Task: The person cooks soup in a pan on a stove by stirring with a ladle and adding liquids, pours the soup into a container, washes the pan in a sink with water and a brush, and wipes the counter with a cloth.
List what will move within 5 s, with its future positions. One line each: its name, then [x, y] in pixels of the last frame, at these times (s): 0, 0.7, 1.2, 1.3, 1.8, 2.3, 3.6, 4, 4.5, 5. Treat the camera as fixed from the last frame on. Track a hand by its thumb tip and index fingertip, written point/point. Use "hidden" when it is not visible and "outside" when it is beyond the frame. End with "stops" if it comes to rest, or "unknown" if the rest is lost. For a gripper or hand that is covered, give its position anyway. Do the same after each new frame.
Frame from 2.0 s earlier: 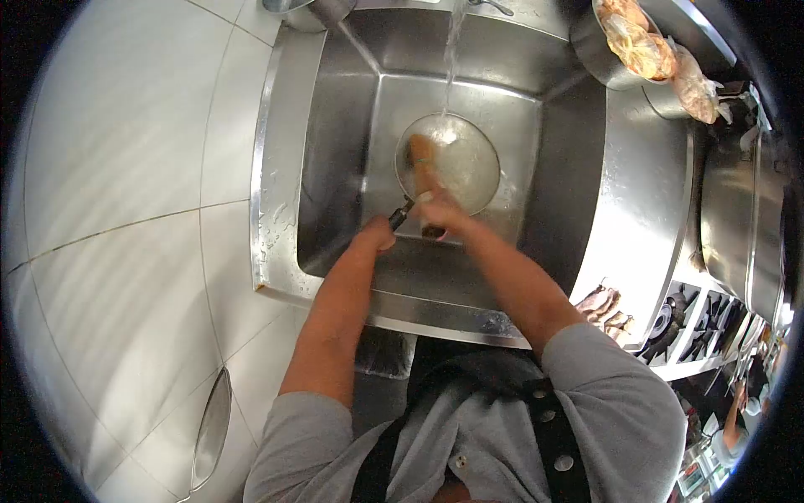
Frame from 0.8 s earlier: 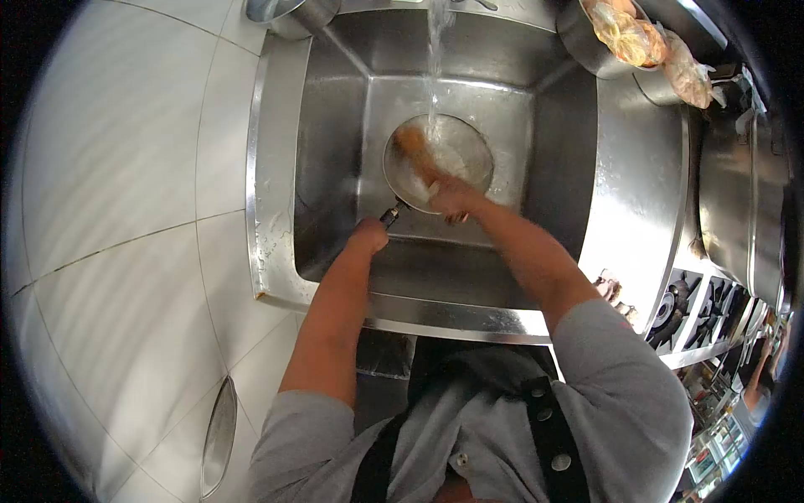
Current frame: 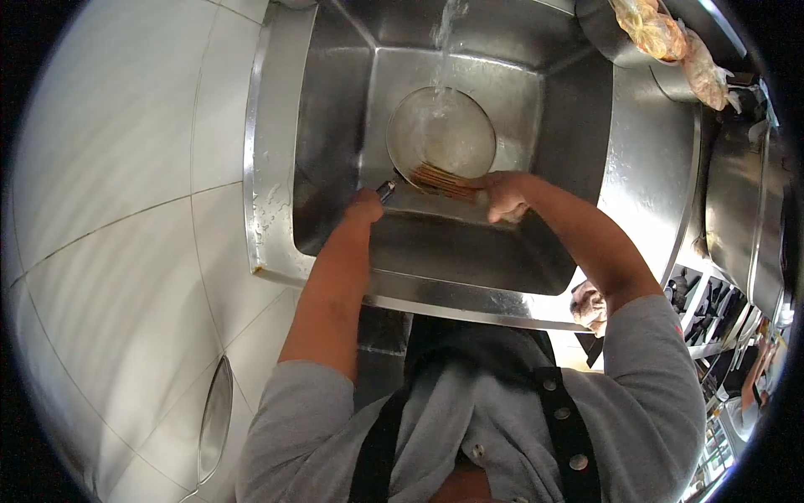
metal frying pan with black handle: [441, 140] [441, 140] [441, 142] [442, 140] [442, 141] [470, 116] [374, 81] [398, 108] [395, 126] [320, 133]
bamboo wok brush: [465, 189] [461, 185] [473, 161] [450, 143] [426, 183] [535, 140] [545, 214] hidden hidden hidden
left hand: [373, 208]/[370, 205] [369, 202]/[365, 196] [370, 210]/[367, 206] [373, 210]/[369, 207] [372, 205]/[367, 200] [460, 181]/[454, 191] [357, 233]/[343, 223] [407, 236]/[399, 240] [394, 268]/[385, 270] [334, 294]/[322, 288]
right hand: [504, 215]/[481, 185] [488, 212]/[483, 194] [476, 199]/[472, 187] [452, 194]/[454, 171] [442, 223]/[433, 188] [552, 213]/[570, 144] [564, 287]/[577, 201] unknown

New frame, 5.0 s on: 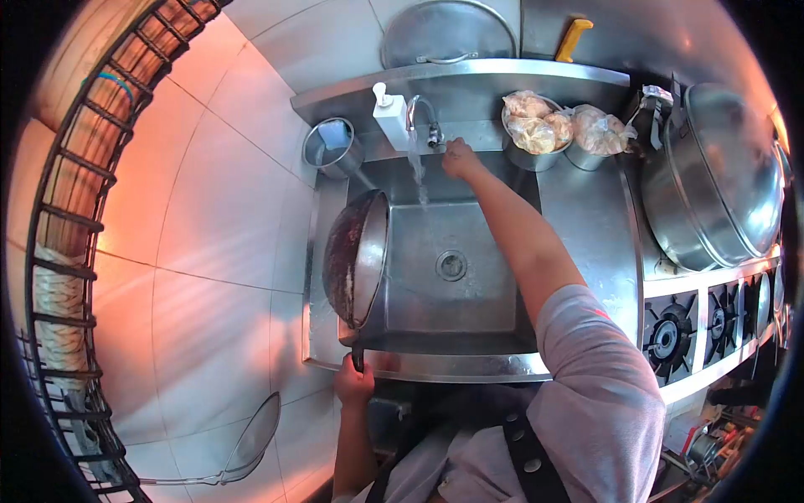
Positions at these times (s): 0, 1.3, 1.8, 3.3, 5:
metal frying pan with black handle: [357, 259] [339, 244] [387, 235] [603, 249] [738, 315]
pale pink cloth: [577, 344] [577, 344] [577, 344] [667, 388] [590, 342]
left hand: [366, 361]/[357, 358] [345, 352]/[334, 347] [388, 350]/[375, 346] [682, 390]/[676, 383] [601, 353]/[591, 338]
right hand: [444, 159]/[450, 160] [502, 290]/[503, 276] [629, 383]/[631, 372] [688, 444]/[700, 416] [659, 452]/[655, 456]

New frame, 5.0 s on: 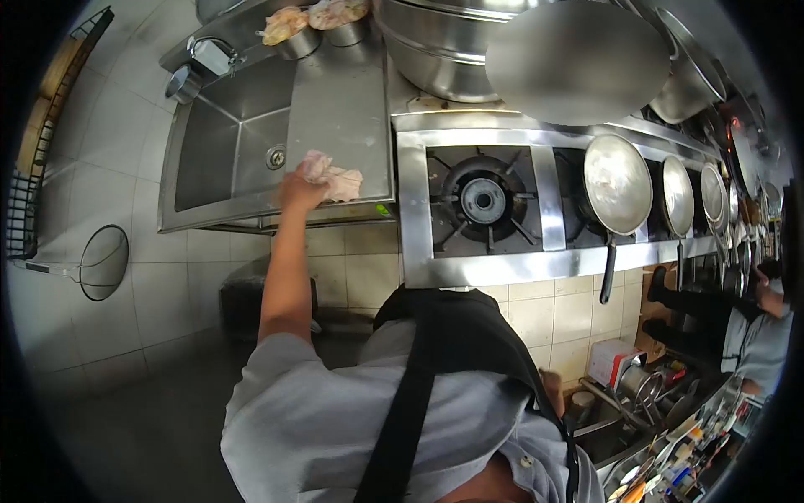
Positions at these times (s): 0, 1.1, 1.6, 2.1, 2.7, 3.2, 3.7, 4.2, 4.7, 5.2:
pale pink cloth: [328, 177] [287, 192] [265, 155] [346, 146] [366, 185] stops
blue towel: [520, 456] [520, 456] [520, 456] [520, 456] [521, 457] [526, 451] [551, 458] [557, 468] [555, 475] [536, 485]
left hand: [323, 179]/[307, 163] [275, 195]/[267, 188] [251, 153]/[249, 156] [360, 159]/[361, 143] [550, 286]/[556, 268] [581, 408]/[587, 395] [562, 455]/[553, 455] [565, 479]/[562, 473] [573, 428]/[568, 427] [419, 372]/[413, 373]
right hand: [542, 368]/[540, 373] [539, 375]/[540, 373] [535, 361]/[545, 356] [501, 403]/[501, 409] [517, 444]/[514, 445] [528, 453]/[518, 450] [563, 469]/[564, 463] [584, 465]/[572, 461] [560, 456]/[568, 447] [569, 470]/[578, 467]

